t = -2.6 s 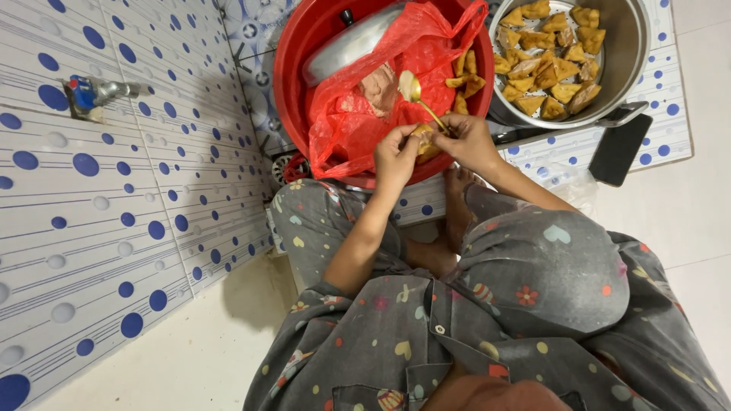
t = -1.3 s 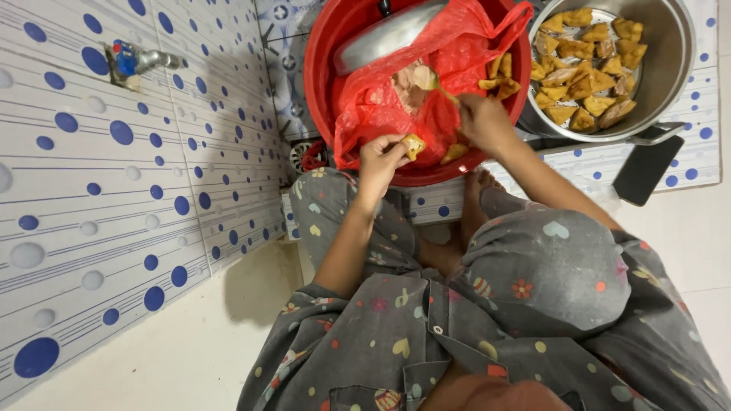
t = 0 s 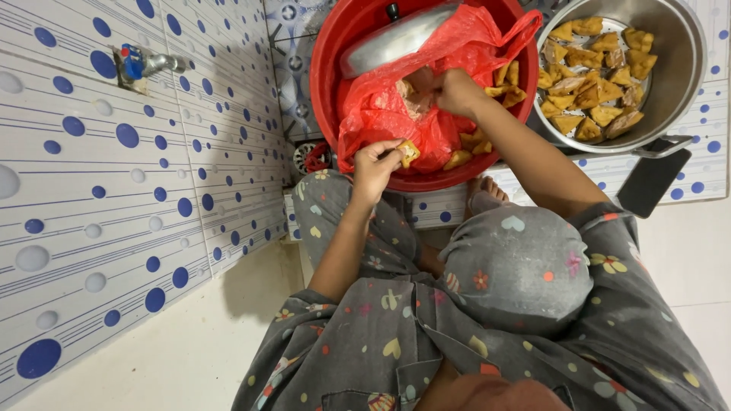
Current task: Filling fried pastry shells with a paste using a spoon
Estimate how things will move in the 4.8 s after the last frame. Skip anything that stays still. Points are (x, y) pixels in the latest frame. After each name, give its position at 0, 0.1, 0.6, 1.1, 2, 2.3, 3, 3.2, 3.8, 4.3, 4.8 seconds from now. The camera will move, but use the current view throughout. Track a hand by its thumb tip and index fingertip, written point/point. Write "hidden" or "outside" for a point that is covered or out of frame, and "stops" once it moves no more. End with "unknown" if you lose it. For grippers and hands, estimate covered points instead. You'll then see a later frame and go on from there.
gold spoon: (432, 89) (432, 91) (434, 100) (438, 115) (445, 126) (461, 109) (443, 137) (445, 139) (447, 115) (441, 126) (469, 95)
fried pastry shell: (408, 152) (406, 152) (394, 141) (412, 119) (404, 115) (394, 100) (415, 127) (415, 138) (417, 123) (411, 119) (386, 109)
left hand: (401, 153)/(403, 141) (400, 153)/(402, 142) (391, 137)/(386, 132) (404, 109)/(404, 109) (389, 112)/(394, 110) (379, 101)/(378, 91) (412, 123)/(409, 111) (408, 129)/(408, 123) (403, 119)/(405, 115) (394, 121)/(402, 116) (367, 111)/(373, 104)
right hand: (443, 99)/(427, 93) (442, 99)/(432, 95) (454, 114)/(453, 106) (464, 138)/(460, 127) (478, 141)/(465, 133) (487, 134)/(482, 124) (476, 151)/(470, 144) (481, 153)/(473, 147) (480, 135)/(472, 126) (470, 139)/(463, 132) (497, 124)/(492, 113)

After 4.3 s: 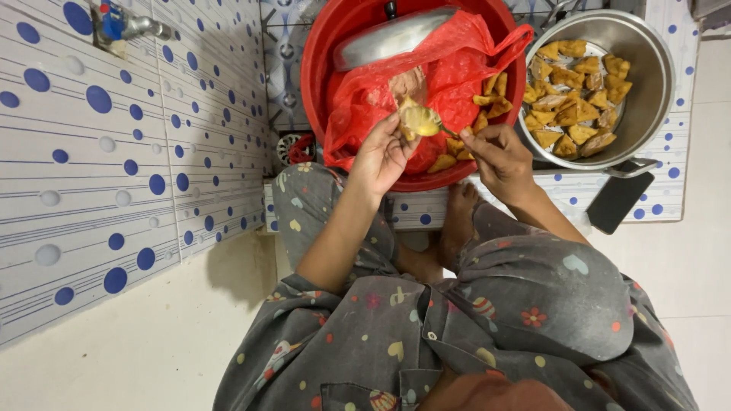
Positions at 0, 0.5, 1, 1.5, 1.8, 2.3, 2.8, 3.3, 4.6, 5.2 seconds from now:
gold spoon: (441, 127) (471, 98) (449, 132) (472, 96) (457, 112) (552, 85) (565, 95) (580, 96) (471, 107) (475, 106)
fried pastry shell: (410, 118) (387, 105) (419, 129) (428, 150) (448, 153) (523, 120) (548, 116) (561, 110) hidden hidden
left hand: (393, 117)/(401, 113) (367, 104)/(374, 98) (406, 129)/(406, 113) (422, 142)/(429, 129) (437, 145)/(449, 137) (445, 139)/(461, 139) (444, 146)/(448, 139) (462, 149)/(466, 138) (463, 155)/(458, 124) (460, 146)/(465, 125)
right hand: (468, 143)/(462, 134) (495, 130)/(492, 119) (485, 147)/(476, 142) (499, 127)/(491, 116) (466, 160)/(469, 133) (536, 126)/(549, 115) (557, 119)/(561, 117) (554, 116)/(559, 115) (464, 145)/(466, 143) (461, 146)/(468, 142)

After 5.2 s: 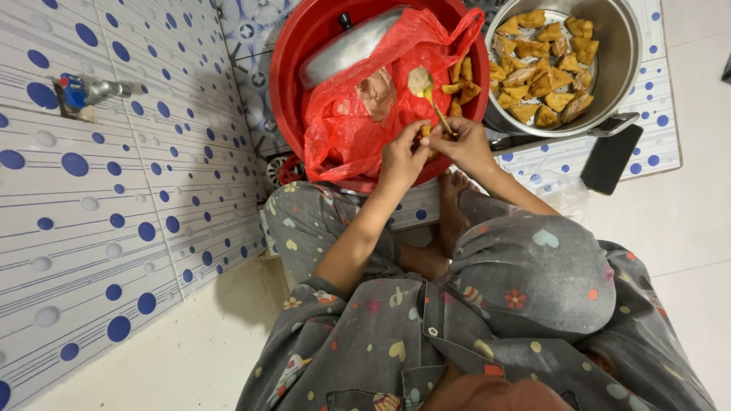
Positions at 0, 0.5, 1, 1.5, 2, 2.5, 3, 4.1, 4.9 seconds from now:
gold spoon: (431, 99) (417, 109) (423, 106) (420, 108) (410, 112) (397, 109) (386, 82) (393, 93) (398, 112)
fried pastry shell: (426, 134) (424, 137) (427, 140) (422, 146) (416, 150) (399, 148) (366, 153) (360, 156) (373, 124)
left hand: (427, 140)/(427, 119) (421, 145)/(426, 125) (421, 140)/(424, 123) (415, 149)/(420, 126) (409, 149)/(411, 131) (392, 148)/(392, 138) (362, 154)/(359, 144) (351, 158)/(351, 147) (360, 121)/(363, 119)
right hand: (426, 140)/(433, 135) (430, 146)/(432, 139) (434, 146)/(434, 138) (432, 148)/(430, 139) (424, 152)/(422, 142) (408, 147)/(408, 135) (403, 94)/(401, 92) (408, 98)/(397, 96) (427, 132)/(418, 123)

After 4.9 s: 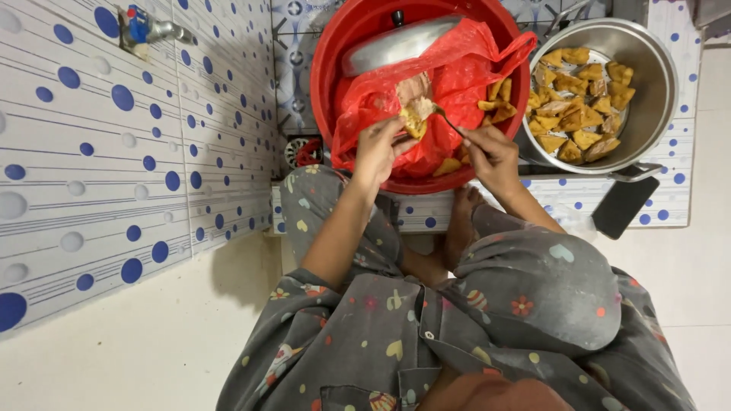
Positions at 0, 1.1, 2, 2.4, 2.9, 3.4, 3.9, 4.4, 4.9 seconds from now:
gold spoon: (441, 114) (451, 129) (444, 138) (448, 138) (447, 136) (457, 120) (454, 129) (532, 99) (605, 124)
fried pastry shell: (412, 122) (400, 120) (415, 129) (410, 134) (418, 139) (427, 149) (450, 169) (519, 142) (591, 149)
left hand: (402, 116)/(403, 115) (386, 115)/(396, 115) (405, 133)/(401, 115) (402, 132)/(400, 116) (410, 137)/(408, 123) (414, 139)/(422, 132) (442, 157)/(453, 148) (441, 152)/(459, 147) (433, 154)/(446, 145)
right hand: (464, 140)/(459, 129) (490, 145)/(477, 136) (476, 153)/(469, 147) (485, 155)/(471, 147) (478, 154)/(470, 147) (469, 158)/(472, 131) (462, 180)/(467, 112) (530, 145)/(545, 101) (599, 150)/(618, 123)

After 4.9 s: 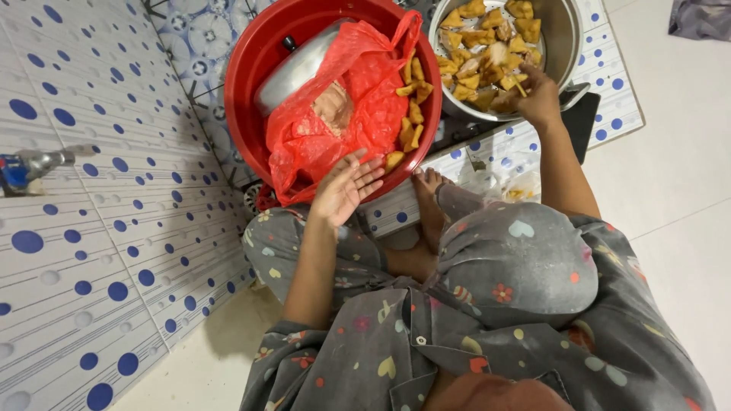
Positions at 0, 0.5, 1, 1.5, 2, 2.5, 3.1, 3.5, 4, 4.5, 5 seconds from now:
gold spoon: (509, 72) (533, 60) (468, 70) (378, 112) (356, 116) (353, 116) (348, 121) (345, 122) (337, 130) (340, 126) (328, 100)
fried pastry shell: (393, 160) (396, 158) (395, 147) (389, 140) (372, 139) (371, 141) (370, 144) (367, 144) (361, 153) (347, 162) (342, 163)
left hand: (355, 165)/(365, 151) (396, 154)/(395, 142) (398, 144)/(398, 137) (372, 138)/(371, 126) (378, 158)/(360, 135) (359, 153)/(355, 136) (357, 154)/(354, 140) (346, 152)/(345, 142) (342, 158)/(338, 149) (330, 170)/(323, 158) (322, 175)/(318, 161)
right hand: (515, 98)/(521, 67) (522, 94)/(530, 70) (455, 107)/(460, 100) (387, 147)/(392, 138) (370, 147)/(373, 142) (370, 148)/(367, 141) (366, 153)/(365, 145) (365, 152)/(360, 145) (362, 158)/(355, 152) (370, 134)/(358, 127) (359, 115)/(356, 114)

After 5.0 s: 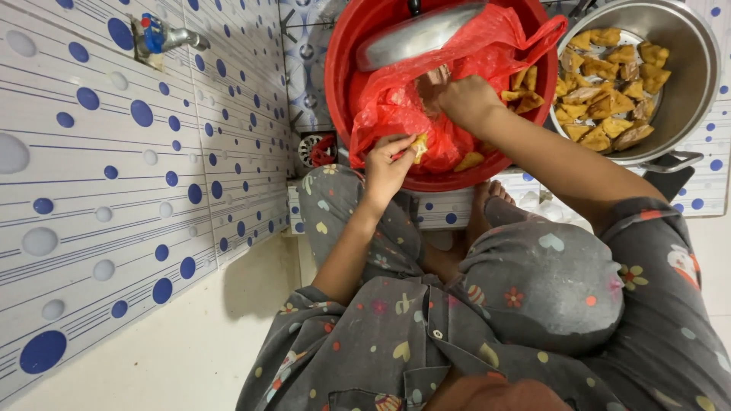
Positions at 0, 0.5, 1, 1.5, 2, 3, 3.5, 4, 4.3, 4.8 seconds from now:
gold spoon: (442, 80) (447, 93) (455, 105) (457, 114) (453, 123) (468, 116) (454, 139) (460, 130) (461, 132) (480, 99)
fried pastry shell: (418, 147) (418, 147) (415, 141) (432, 121) (432, 122) (409, 107) (424, 122) (430, 126) (429, 137) (439, 152)
left hand: (414, 151)/(415, 137) (416, 151)/(415, 135) (412, 143)/(407, 132) (417, 117)/(421, 117) (414, 118)/(424, 118) (396, 108)/(396, 94) (415, 129)/(406, 107) (418, 127)/(415, 107) (420, 134)/(419, 117) (433, 144)/(441, 133)
right hand: (466, 105)/(462, 103) (476, 104)/(455, 102) (483, 109)/(479, 103) (480, 134)/(472, 124) (485, 143)/(474, 133) (505, 138)/(494, 132) (494, 155)/(484, 149) (499, 148)/(490, 140) (507, 146)/(493, 140) (515, 125)/(506, 115)

